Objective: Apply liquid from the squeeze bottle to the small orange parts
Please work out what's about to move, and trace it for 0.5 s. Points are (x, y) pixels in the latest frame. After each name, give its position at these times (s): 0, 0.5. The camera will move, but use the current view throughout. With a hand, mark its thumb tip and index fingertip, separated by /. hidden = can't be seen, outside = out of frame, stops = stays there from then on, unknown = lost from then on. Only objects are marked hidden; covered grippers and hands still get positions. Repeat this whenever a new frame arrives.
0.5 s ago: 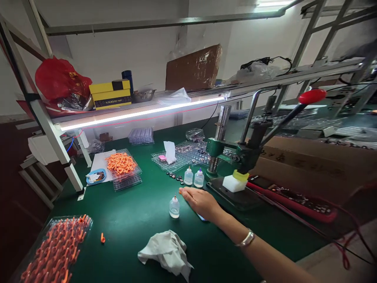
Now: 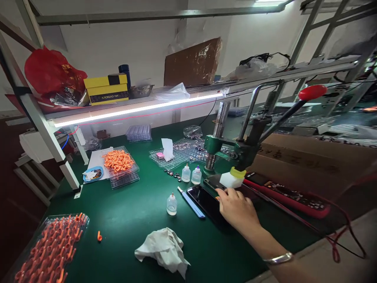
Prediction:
translucent squeeze bottle with needle tip: (171, 205) (182, 209)
right hand: (210, 198)/(212, 193) (175, 209)/(176, 207)

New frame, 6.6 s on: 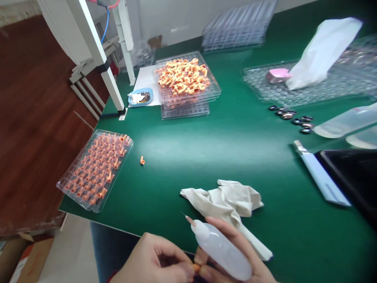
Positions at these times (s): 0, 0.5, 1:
small orange part: (196, 268) (198, 275) outside
left hand: (196, 275)/outside (194, 280)/outside outside

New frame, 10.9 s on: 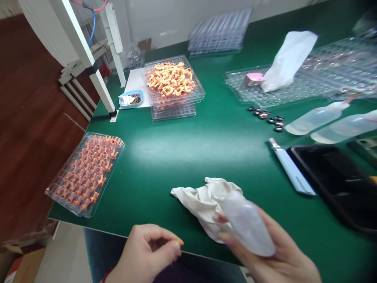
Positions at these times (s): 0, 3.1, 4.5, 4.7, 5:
translucent squeeze bottle with needle tip: (247, 226) hidden (159, 164) (154, 163) (158, 163)
pile of small orange parts: hidden hidden (128, 161) (128, 159) (137, 152)
left hand: (184, 245)/(186, 248) (134, 99)/(132, 98) unknown

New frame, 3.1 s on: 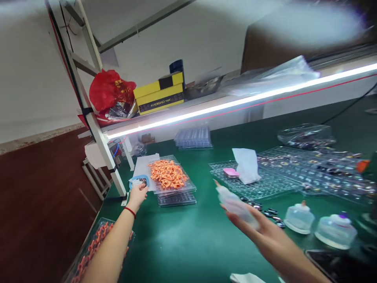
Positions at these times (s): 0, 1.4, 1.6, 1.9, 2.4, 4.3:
translucent squeeze bottle with needle tip: hidden (180, 273) (175, 271) (179, 272) (204, 279) hidden
clear plastic tray: hidden (144, 267) (143, 264) (144, 256) (145, 263) (227, 195)
pile of small orange parts: hidden (147, 263) (147, 259) (156, 250) (170, 269) (167, 271)

